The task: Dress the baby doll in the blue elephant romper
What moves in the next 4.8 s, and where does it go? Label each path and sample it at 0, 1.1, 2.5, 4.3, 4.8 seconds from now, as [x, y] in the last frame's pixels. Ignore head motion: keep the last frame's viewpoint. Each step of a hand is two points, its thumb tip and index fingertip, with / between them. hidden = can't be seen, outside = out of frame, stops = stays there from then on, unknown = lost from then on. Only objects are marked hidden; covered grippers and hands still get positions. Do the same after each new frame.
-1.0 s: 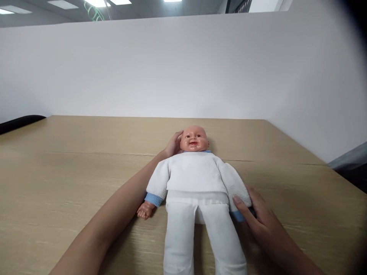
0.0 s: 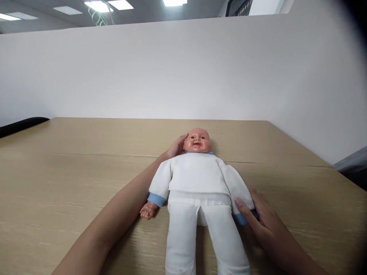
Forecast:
left hand: [188, 134]/[200, 140] [190, 134]/[200, 140] [183, 161]/[185, 154] outside unknown
right hand: [237, 200]/[233, 183] [235, 200]/[233, 187] [229, 198]/[230, 181] outside unknown

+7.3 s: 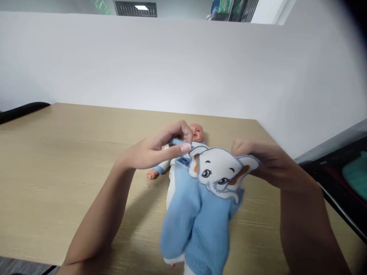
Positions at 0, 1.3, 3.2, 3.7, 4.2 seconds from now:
blue elephant romper: [204, 202] [191, 185] [200, 175] [215, 190] [211, 231]
left hand: [191, 153]/[191, 149] [196, 167]/[199, 158] [189, 193]/[182, 183] [199, 188]/[199, 184] unknown
right hand: [236, 170]/[230, 167] [200, 201]/[190, 186] [220, 158]/[200, 156] [267, 235]/[201, 183] [207, 233]/[198, 212]

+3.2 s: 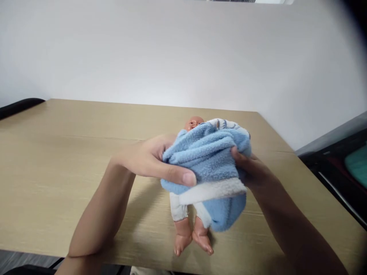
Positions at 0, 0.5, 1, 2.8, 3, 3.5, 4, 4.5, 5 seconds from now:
blue elephant romper: [208, 167] [224, 181] [217, 221] [197, 230] [199, 221] [200, 206] [212, 212] [213, 214] [216, 212]
left hand: [199, 184]/[189, 175] [209, 179]/[206, 175] unknown
right hand: [228, 149]/[205, 148] [282, 224]/[207, 174] [213, 223]/[203, 204] unknown

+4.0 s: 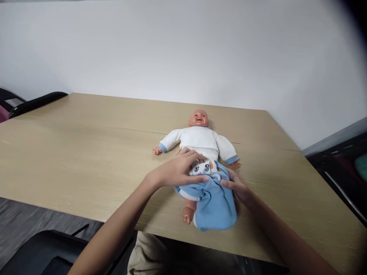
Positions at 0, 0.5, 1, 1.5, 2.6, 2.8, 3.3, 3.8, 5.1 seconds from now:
blue elephant romper: [209, 193] [210, 193] [212, 192] [214, 194] [216, 197] [215, 194] [218, 192] [218, 187] [222, 209]
left hand: [208, 180]/[208, 163] [215, 183]/[223, 184] [216, 193]/[220, 190] [213, 203]/[216, 195] [212, 194]/[217, 190] [201, 207]/[212, 197] [217, 191]/[218, 193] [203, 201]/[213, 197] [212, 206]/[215, 188]
right hand: [218, 182]/[210, 171] [220, 188]/[212, 181] [227, 191]/[212, 173] [234, 183]/[221, 183] [246, 214]/[214, 194] [239, 202]/[214, 184] [245, 214]/[211, 187] unknown

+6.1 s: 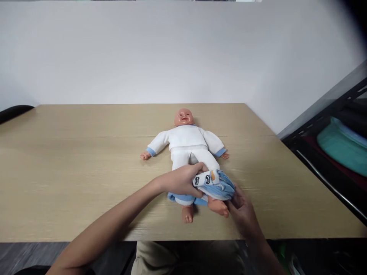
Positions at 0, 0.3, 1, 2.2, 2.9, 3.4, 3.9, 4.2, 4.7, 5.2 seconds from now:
blue elephant romper: [210, 187] [203, 185] [191, 173] [192, 174] [191, 169] [189, 165] stops
left hand: [203, 198]/[208, 177] [201, 196]/[199, 181] [176, 160]/[173, 161] [172, 163]/[177, 161] [173, 151]/[173, 152] [171, 148]/[167, 151] [169, 143]/[173, 142] [170, 143]/[169, 148] [171, 142]/[169, 145] [168, 144]/[167, 148]
right hand: [219, 193]/[219, 184] [217, 195]/[213, 182] [206, 158]/[205, 157] [206, 156]/[200, 154] [203, 153]/[205, 155] [202, 148]/[203, 152] [205, 143]/[201, 145] [205, 147]/[204, 147] [200, 142]/[204, 148] [206, 146]/[200, 147]

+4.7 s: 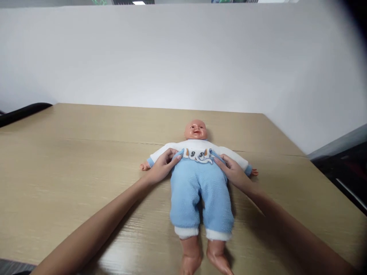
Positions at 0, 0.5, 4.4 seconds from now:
right hand: [215, 158]/[218, 165] [221, 164]/[213, 163] [226, 158]/[223, 164]

